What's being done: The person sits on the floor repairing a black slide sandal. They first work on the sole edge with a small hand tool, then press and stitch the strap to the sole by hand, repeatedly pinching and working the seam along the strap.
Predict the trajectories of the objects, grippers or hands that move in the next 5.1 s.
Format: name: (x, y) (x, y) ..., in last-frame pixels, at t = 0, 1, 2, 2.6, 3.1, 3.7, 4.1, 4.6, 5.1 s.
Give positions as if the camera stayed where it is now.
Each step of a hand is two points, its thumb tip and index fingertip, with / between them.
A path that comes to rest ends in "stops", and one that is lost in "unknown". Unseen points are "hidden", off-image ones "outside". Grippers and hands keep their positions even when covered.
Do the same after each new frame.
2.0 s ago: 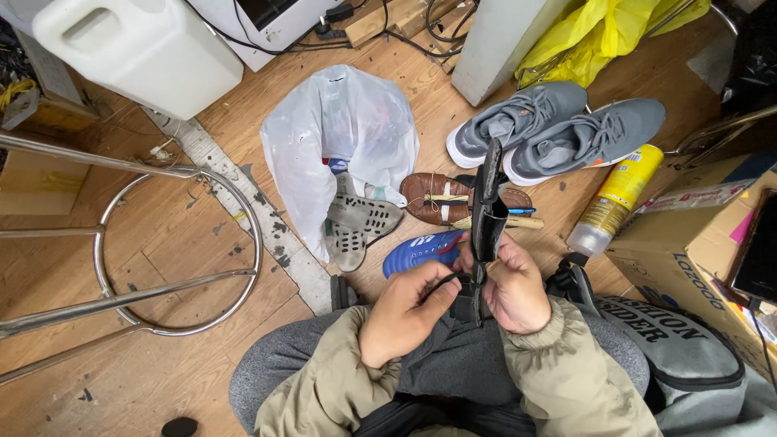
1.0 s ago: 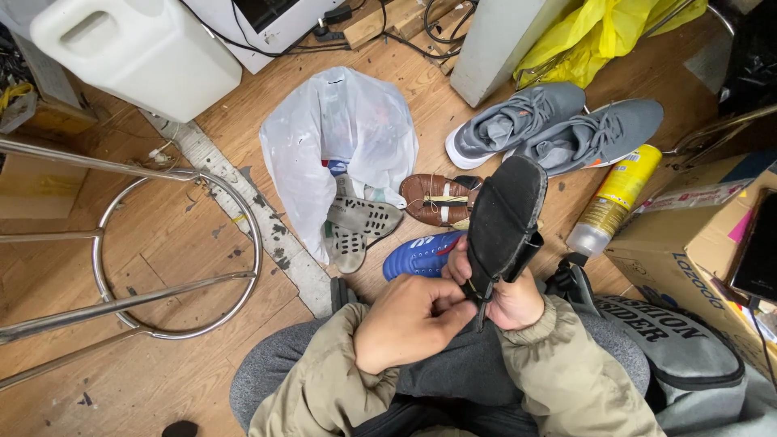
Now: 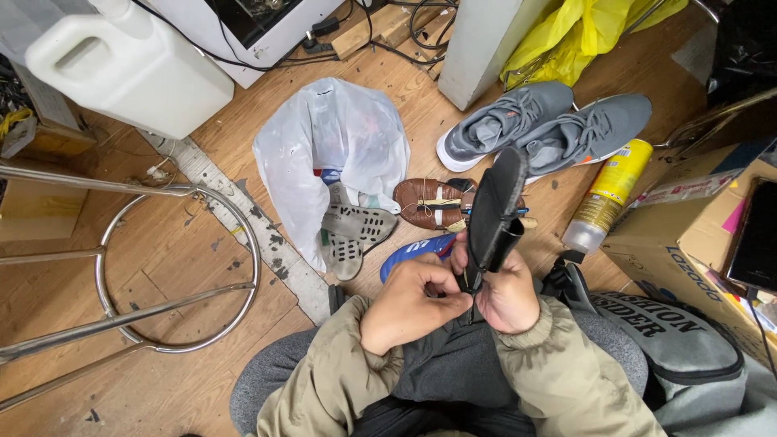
black slide sandal: (488, 237) (472, 245) (465, 251) (462, 246) (463, 247) (465, 242) (462, 240) (457, 239) (453, 234)
left hand: (464, 302)/(459, 301) (459, 291)/(463, 285) (460, 312)/(456, 307) (463, 297)/(462, 297) (463, 305)/(462, 298) (455, 292)/(449, 289) (461, 289)/(466, 282) (454, 284)/(453, 281) (442, 261)/(433, 242)
right hand: (469, 255)/(461, 235) (490, 287)/(454, 258) (485, 305)/(442, 241) (480, 286)/(441, 246) (479, 285)/(440, 245) (480, 281)/(445, 249) (479, 285)/(441, 229) (473, 283)/(443, 235) (476, 273)/(442, 227)

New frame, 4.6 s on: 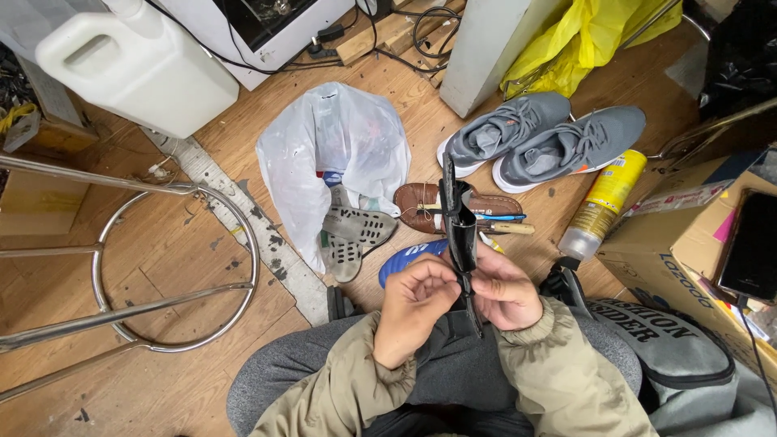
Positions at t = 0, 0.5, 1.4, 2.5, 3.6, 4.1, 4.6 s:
black slide sandal: (460, 245) (457, 240) (457, 243) (462, 228) (461, 232) (475, 234) (473, 235)
left hand: (457, 290)/(456, 287) (446, 267)/(437, 248) (458, 282)/(452, 280) (423, 314)/(424, 296) (449, 299)/(450, 309) (464, 305)/(441, 324) (450, 297)/(450, 310)
right hand: (476, 289)/(447, 242) (479, 279)/(446, 234) (480, 281)/(447, 233) (486, 252)/(420, 220) (480, 259)/(419, 221) (489, 254)/(424, 217) (488, 255)/(426, 218)

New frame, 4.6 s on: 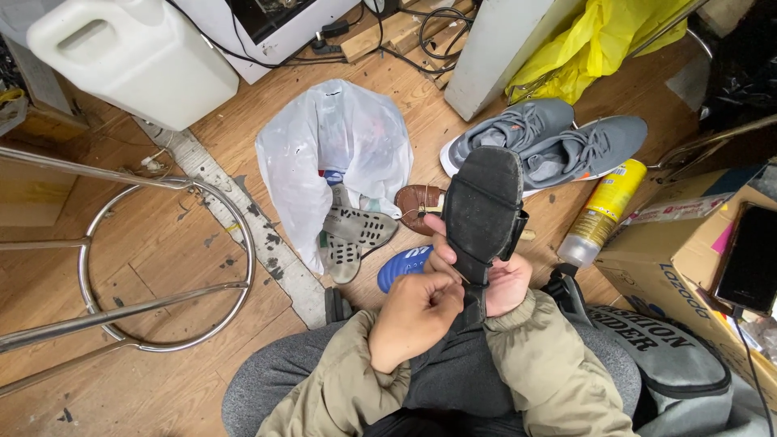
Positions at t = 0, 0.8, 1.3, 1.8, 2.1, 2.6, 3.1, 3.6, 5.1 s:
left hand: (454, 299)/(453, 312) (462, 294)/(457, 281) (447, 295)/(458, 288) (457, 290)/(459, 301) (459, 300)/(467, 289) (466, 302)/(474, 297) (465, 287)/(459, 294) (470, 292)/(468, 284) (268, 395)/(287, 397)
right hand: (494, 258)/(431, 219) (485, 257)/(432, 226) (481, 270)/(431, 230) (487, 265)/(441, 235) (493, 264)/(445, 230) (491, 261)/(437, 222) (488, 266)/(432, 218) (488, 262)/(435, 223) (502, 243)/(426, 214)

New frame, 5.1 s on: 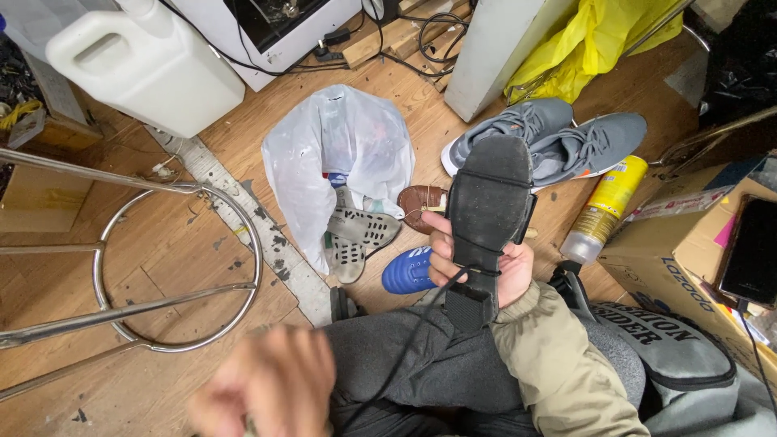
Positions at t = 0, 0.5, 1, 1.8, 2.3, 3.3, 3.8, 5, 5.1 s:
black slide sandal: (483, 231) (439, 230) (417, 230) (400, 226) (405, 223) stops
left hand: (271, 388)/(290, 391) (428, 254)/(410, 218) (407, 261)/(416, 228) (395, 257)/(389, 222) (401, 256)/(386, 222) (399, 252)/(386, 227) (403, 252)/(393, 228) stops
right hand: (502, 243)/(427, 215) (461, 246)/(433, 231) (430, 277)/(428, 256) (429, 293)/(432, 282) (430, 285)/(431, 272) (430, 280)/(433, 274) (438, 280)/(439, 273) stops

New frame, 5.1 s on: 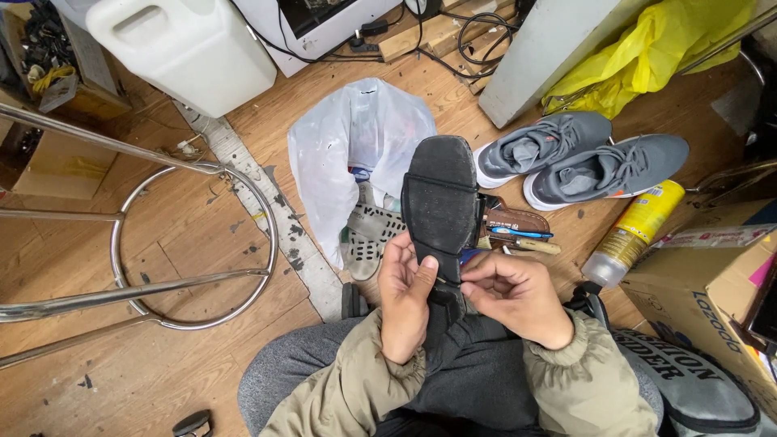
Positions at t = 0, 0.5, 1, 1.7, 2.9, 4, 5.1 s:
black slide sandal: (439, 228) (439, 230) (440, 230) (469, 225) (457, 237) (466, 230) (468, 229)
left hand: (432, 256)/(424, 231) (432, 257)/(423, 231) (431, 256)/(420, 230) (463, 280)/(424, 239) (455, 286)/(446, 293) (457, 275)/(457, 282) (460, 278)/(459, 277)
right hand: (466, 290)/(463, 280) (469, 290)/(464, 278) (466, 283)/(462, 279) (487, 259)/(471, 267) (469, 258)/(470, 267) (479, 273)/(464, 244) (477, 265)/(470, 252)

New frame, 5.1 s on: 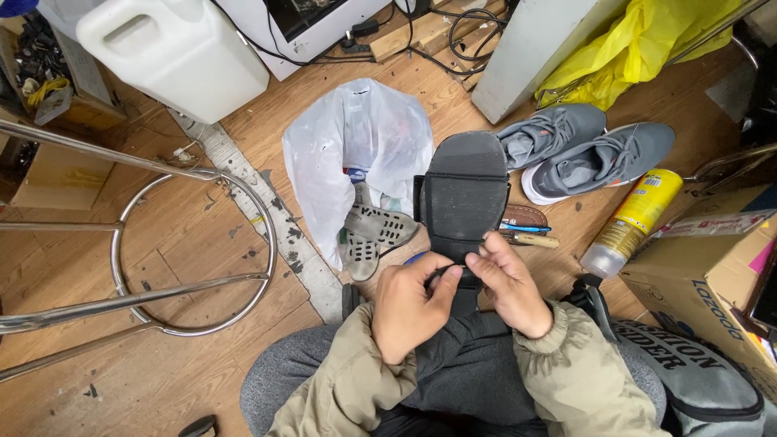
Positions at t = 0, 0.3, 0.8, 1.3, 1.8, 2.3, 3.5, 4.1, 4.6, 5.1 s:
black slide sandal: (461, 225) (476, 215) (479, 217) (476, 221) (466, 226) (476, 221) (467, 228) (459, 232) stops
left hand: (454, 274)/(453, 273) (453, 289)/(466, 268) (463, 308)/(471, 274) (457, 264)/(459, 266) (453, 280)/(436, 285) (460, 271)/(441, 281) (454, 270)/(472, 262) (449, 272)/(456, 271) (447, 271)/(445, 271) (455, 288)/(456, 279)
right hand: (473, 261)/(465, 248) (481, 252)/(471, 227) (470, 276)/(465, 227) (470, 278)/(467, 233) (464, 277)/(457, 237) (467, 269)/(464, 226) (479, 280)/(466, 238) (468, 282)/(455, 245) (471, 283)/(456, 240) (474, 280)/(455, 241)

